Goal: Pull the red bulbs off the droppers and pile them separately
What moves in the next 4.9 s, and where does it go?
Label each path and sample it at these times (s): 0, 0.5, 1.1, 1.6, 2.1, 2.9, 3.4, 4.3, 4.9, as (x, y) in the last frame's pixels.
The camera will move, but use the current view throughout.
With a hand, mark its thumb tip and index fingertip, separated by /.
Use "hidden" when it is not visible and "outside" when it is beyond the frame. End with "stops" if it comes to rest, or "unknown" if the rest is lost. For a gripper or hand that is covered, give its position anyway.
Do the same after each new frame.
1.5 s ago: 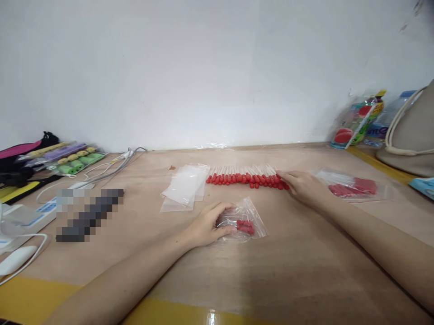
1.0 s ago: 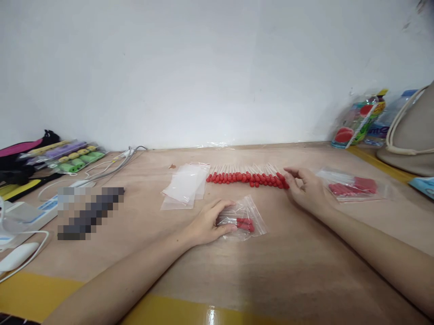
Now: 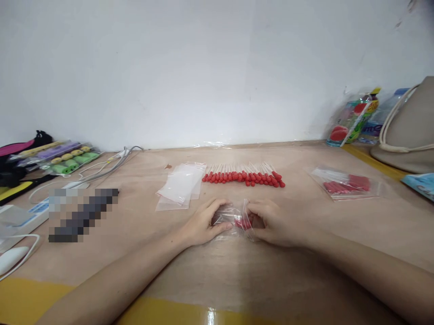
clear zip bag: (233, 220) (234, 214) (230, 206) (222, 214) (217, 217) (178, 185) stops
clear zip bag: (337, 183) (337, 183) (337, 183) (337, 183) (337, 178) (257, 218) (251, 208) (249, 221) (254, 227)
bunch of red-bulb droppers: (242, 222) (267, 179) (274, 178) (276, 179) (276, 179) hidden hidden hidden hidden
bunch of red-bulb droppers: hidden hidden hidden hidden hidden (251, 222) (248, 212) (251, 225) (253, 232)
bunch of red-bulb droppers: hidden hidden hidden hidden hidden (244, 210) (246, 200) hidden hidden
left hand: (231, 225)/(232, 204) (228, 223)/(235, 209) (223, 205)/(222, 205) (216, 214)/(212, 202) (215, 214)/(212, 199) (218, 205)/(217, 194) (237, 201)/(229, 186) (244, 216)/(233, 194) (245, 220)/(242, 197)
right hand: (248, 229)/(250, 225) (272, 173)/(268, 170) (274, 175)/(263, 168) (312, 167)/(318, 164) (336, 165)/(337, 170) (278, 212)/(286, 223) (254, 221)/(245, 195) (243, 211)/(232, 211) (247, 216)/(238, 218)

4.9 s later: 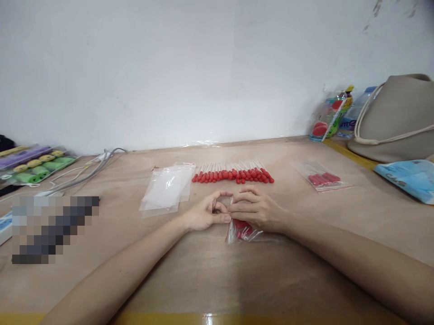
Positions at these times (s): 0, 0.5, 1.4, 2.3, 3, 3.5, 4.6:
clear zip bag: (244, 227) (241, 217) (245, 208) (251, 207) (251, 207) (249, 207) (246, 206)
bunch of red-bulb droppers: (244, 231) (239, 218) (241, 210) (237, 210) (236, 207) (228, 206) (241, 170)
left hand: (236, 220)/(233, 196) (225, 207)/(224, 193) (239, 219)/(241, 204) (236, 215)/(239, 211) (235, 213)/(237, 210) (228, 211)/(232, 205) (244, 173)/(246, 165)
right hand: (238, 215)/(230, 218) (241, 205)/(233, 208) (254, 211)/(253, 204) (255, 212)/(253, 203) stops

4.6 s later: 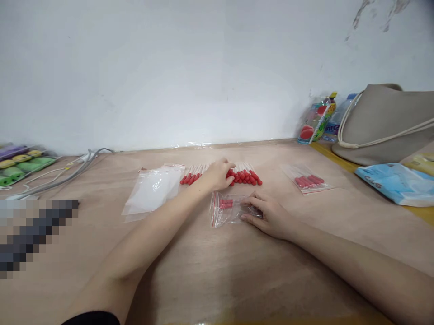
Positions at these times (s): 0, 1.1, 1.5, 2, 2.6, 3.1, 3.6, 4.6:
clear zip bag: (307, 179) (307, 179) (307, 179) (307, 179) (307, 179) (307, 179) (307, 179) (299, 167)
bunch of red-bulb droppers: (227, 204) (225, 204) (222, 204) (216, 199) (179, 156) (222, 172) stops
left hand: (233, 175)/(236, 168) (221, 207)/(219, 205) (218, 208)/(221, 209) (216, 204)/(219, 195) (179, 163)/(184, 153) (212, 172)/(226, 166) (215, 217)/(223, 204) (211, 211)/(206, 205)
right hand: (245, 217)/(240, 206) (243, 219)/(238, 202) (243, 218)/(237, 203) (244, 218)/(237, 201) (244, 218)/(237, 203) (244, 218)/(237, 204) (243, 220)/(236, 204) (304, 173)/(301, 173)

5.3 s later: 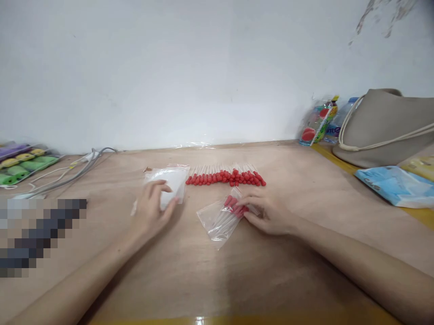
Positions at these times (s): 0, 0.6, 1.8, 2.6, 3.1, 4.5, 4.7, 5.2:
clear zip bag: (167, 185) (159, 191) stops
clear zip bag: (222, 217) (233, 205) (229, 210) (227, 210) (227, 210) (226, 213) stops
bunch of red-bulb droppers: (237, 209) (233, 211) (230, 211) (227, 211) stops
left hand: (177, 200)/(173, 195) (224, 216)/(236, 200) (237, 200)/(238, 203) (238, 203)/(238, 204) (233, 200)/(234, 204) (235, 203)/(235, 208) (235, 203)/(235, 207) (232, 204)/(230, 207)
right hand: (246, 211)/(237, 210) (247, 200)/(244, 205) (245, 205)/(243, 210) (243, 205)/(239, 210) stops

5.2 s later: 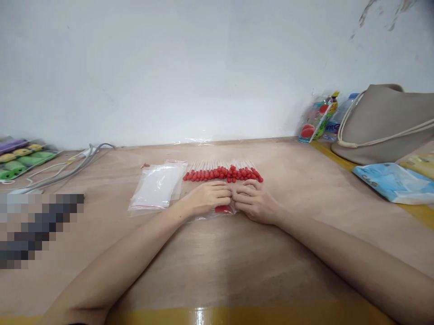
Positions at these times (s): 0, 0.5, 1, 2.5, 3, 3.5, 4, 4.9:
bunch of red-bulb droppers: hidden (226, 197) (228, 198) (261, 172) (263, 171) (259, 174) (262, 172) (262, 172)
bunch of red-bulb droppers: (222, 209) (226, 211) (226, 210) (229, 208) (229, 208) (229, 208) (228, 207) (238, 205)
left hand: (228, 200)/(227, 203) (221, 213)/(225, 195) (220, 214)/(221, 196) stops
right hand: (237, 203)/(235, 208) (237, 199)/(231, 200) (232, 210)/(233, 201) (264, 175)/(258, 172) (267, 171)/(265, 170) (256, 179)/(256, 180) (233, 203)/(230, 202) (234, 212)/(235, 207)

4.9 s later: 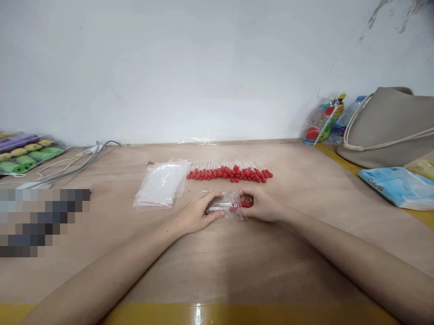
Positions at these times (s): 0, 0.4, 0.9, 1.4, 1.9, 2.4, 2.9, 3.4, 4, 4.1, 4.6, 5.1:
clear zip bag: (226, 205) (226, 205) (226, 201) (226, 201) (226, 201) (226, 200) (226, 203) (220, 208) (178, 173) (170, 177) (160, 180) (154, 181)
bunch of red-bulb droppers: (241, 205) (243, 204) (249, 187) (284, 153) (267, 171) stops
right hand: (236, 212)/(238, 206) (239, 210)/(243, 208) (250, 186)/(249, 185) (281, 153)/(282, 151) (265, 171)/(263, 168) (261, 171)/(261, 167) (237, 219)/(228, 204) (242, 218)/(237, 217) (263, 176)/(262, 174) (271, 170)/(271, 167) (273, 168)/(275, 168) (267, 172)/(270, 174)

